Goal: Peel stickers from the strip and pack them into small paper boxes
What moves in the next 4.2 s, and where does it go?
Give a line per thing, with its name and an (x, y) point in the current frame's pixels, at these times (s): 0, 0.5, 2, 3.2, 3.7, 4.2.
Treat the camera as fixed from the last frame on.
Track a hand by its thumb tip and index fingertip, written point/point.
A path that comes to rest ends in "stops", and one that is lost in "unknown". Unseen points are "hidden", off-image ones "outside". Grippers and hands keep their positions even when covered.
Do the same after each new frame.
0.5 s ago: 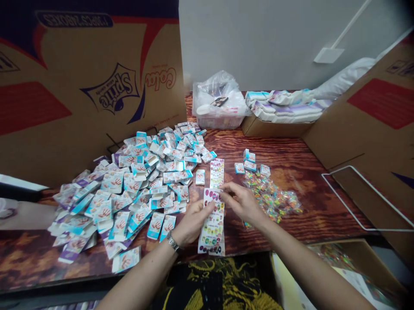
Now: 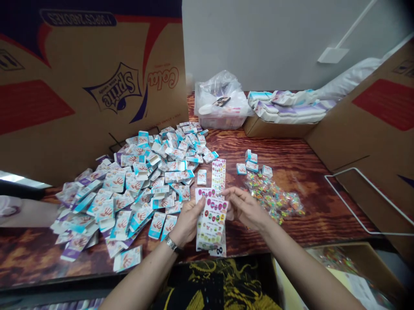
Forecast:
colorful sticker strip: (204, 221) (205, 215) (206, 225) (212, 217) (206, 212) (206, 212)
colorful sticker strip: (215, 220) (217, 224) (219, 192) stops
left hand: (209, 199)/(213, 204) (208, 208)/(218, 208) (194, 243)/(193, 226) (201, 204)/(214, 206) (212, 214)/(213, 208) (204, 204)/(207, 204)
right hand: (227, 195)/(222, 194) (221, 186)/(221, 194) (226, 169)/(228, 170) (220, 212)/(217, 208) (217, 216)/(210, 213) (213, 226)/(207, 225)

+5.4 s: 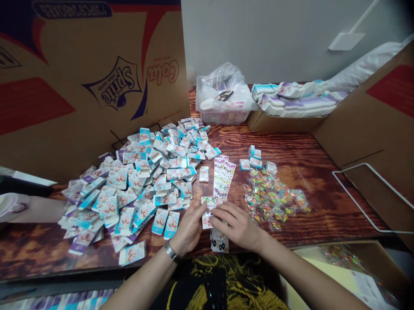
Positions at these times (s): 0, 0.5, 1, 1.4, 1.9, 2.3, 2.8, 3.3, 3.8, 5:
colorful sticker strip: (209, 212) (208, 216) (210, 214) (208, 210) (208, 208) (203, 227) (217, 211) (218, 209) (219, 210) (208, 206)
left hand: (210, 204)/(210, 202) (211, 206)/(208, 205) (210, 206)/(211, 200) (203, 201)/(208, 200) (199, 199)/(209, 200) (201, 199)/(202, 196) (192, 199)/(199, 196) (212, 208)/(215, 215) (210, 218)/(218, 212) (206, 197)/(212, 199)
right hand: (217, 222)/(211, 220) (217, 227)/(212, 226) (219, 217)/(214, 215) (218, 218)/(214, 219) (225, 223)/(223, 224) (220, 256)/(213, 256) (236, 202)/(237, 203) (231, 185)/(229, 190) (230, 184)/(229, 189) (217, 199)/(214, 188)

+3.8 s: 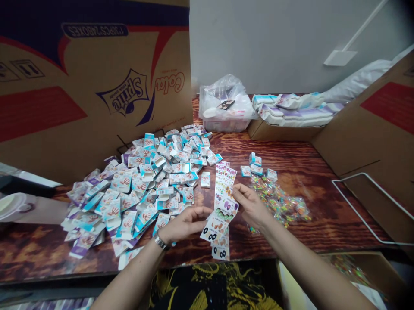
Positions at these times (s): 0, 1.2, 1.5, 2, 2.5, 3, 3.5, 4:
colorful sticker strip: (221, 215) (211, 211) (210, 213) (203, 231) (216, 212) (209, 214) (211, 217) (223, 233)
left hand: (213, 223)/(220, 217) (209, 201)/(215, 204) (210, 202)/(209, 197) (201, 197)/(211, 203) (217, 229)/(221, 221) (213, 224)/(214, 211) (208, 213)/(213, 211) (222, 237)/(222, 231)
right hand: (232, 190)/(231, 195) (219, 204)/(217, 193) (221, 197)/(220, 198) (219, 256)/(209, 257) (224, 195)/(219, 193) (219, 228)/(207, 223) (218, 219)/(212, 219) (227, 236)/(227, 241)

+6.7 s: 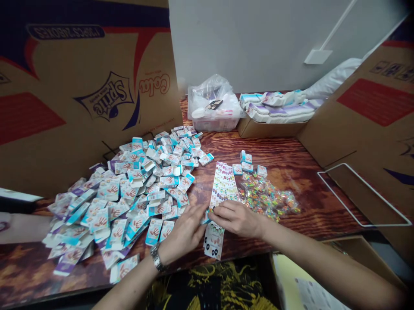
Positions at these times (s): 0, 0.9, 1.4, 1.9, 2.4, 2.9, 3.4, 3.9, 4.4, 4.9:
stack of colorful sticker strips: (217, 226) (217, 226) (217, 226) (217, 226) (217, 226) (217, 226) (217, 226) (217, 226) (217, 226) (216, 206)
small white and blue paper box: (205, 216) (208, 216) (206, 214) (206, 211) (205, 212) (205, 212) (208, 215) (209, 222) (211, 214) (258, 165)
left hand: (203, 225)/(211, 205) (203, 225)/(210, 204) (202, 222)/(206, 201) (203, 220)/(206, 200) (202, 222)/(207, 207) (201, 221)/(203, 200) (203, 224)/(205, 202) (203, 225)/(205, 205) (208, 217)/(202, 197) (227, 218)/(228, 201)
right hand: (218, 221)/(211, 219) (215, 214)/(208, 212) (212, 208)/(218, 205) (215, 215)/(208, 212) (210, 212)/(206, 209) (211, 211)/(204, 208) (211, 212)/(205, 209) (213, 220)/(210, 212) (211, 217)/(204, 207) (245, 172)/(244, 161)

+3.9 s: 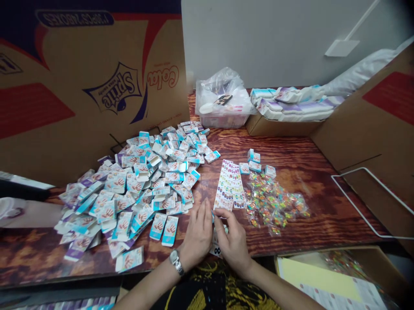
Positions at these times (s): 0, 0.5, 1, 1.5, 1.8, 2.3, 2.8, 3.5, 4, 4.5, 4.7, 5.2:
colorful sticker strip: (225, 193) (225, 193) (223, 186) (215, 191) (212, 196) (218, 187) (204, 224) (205, 217) (202, 216) (214, 229) (226, 235) (254, 231)
stack of colorful sticker strips: (223, 207) (223, 207) (219, 206) (214, 210) (213, 214) (217, 208) stops
small white and blue paper box: (213, 220) (215, 213) (266, 165) (268, 159) stops
small white and blue paper box: (191, 178) (191, 178) (191, 178) (191, 178) (191, 178) (191, 178) (191, 178) (191, 178) (191, 178) (191, 178) (191, 178) (214, 188)
left hand: (207, 224)/(210, 204) (213, 216)/(208, 196) (232, 217)/(233, 200) (216, 215)/(215, 200) (216, 221)/(218, 211) (210, 205)/(219, 206) (199, 196)/(214, 199) (214, 224)/(216, 221) (206, 226)/(209, 213) (211, 232)/(212, 232) (217, 232)/(213, 229) (212, 199)/(206, 195)
right hand: (218, 219)/(215, 212) (216, 217)/(209, 205) (252, 171)/(252, 160) (225, 203)/(221, 195) (226, 204)/(221, 199) (232, 196)/(225, 191) (218, 244)/(207, 240) (214, 200)/(209, 199) (211, 227)/(202, 222) (211, 230)/(211, 223) (225, 235)/(227, 239) (251, 234)/(252, 236)

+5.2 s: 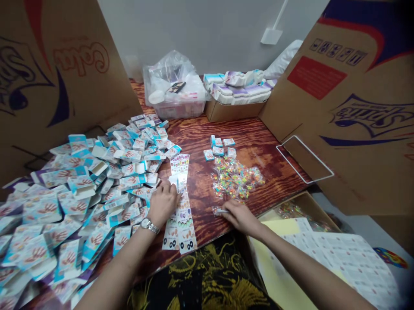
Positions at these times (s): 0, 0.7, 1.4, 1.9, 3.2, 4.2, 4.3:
colorful sticker strip: (221, 211) (214, 206) (193, 213) (187, 210) hidden hidden hidden
small white and blue paper box: (173, 183) (181, 195) (182, 215) (184, 214) (186, 213) (183, 210) (185, 207)
small clear packet of colorful pieces: hidden (217, 193) (193, 207) (187, 209) hidden hidden hidden
left hand: (180, 193)/(174, 191) (178, 204)/(176, 189) (181, 224)/(186, 207) (179, 222)/(185, 201) (182, 223)/(186, 208) (182, 216)/(177, 195) (185, 218)/(179, 197)
right hand: (222, 214)/(223, 216) (215, 205)/(212, 194) (198, 220)/(194, 220) (192, 206)/(187, 205) (189, 211)/(188, 198) (185, 211)/(179, 205) (191, 196)/(189, 191)

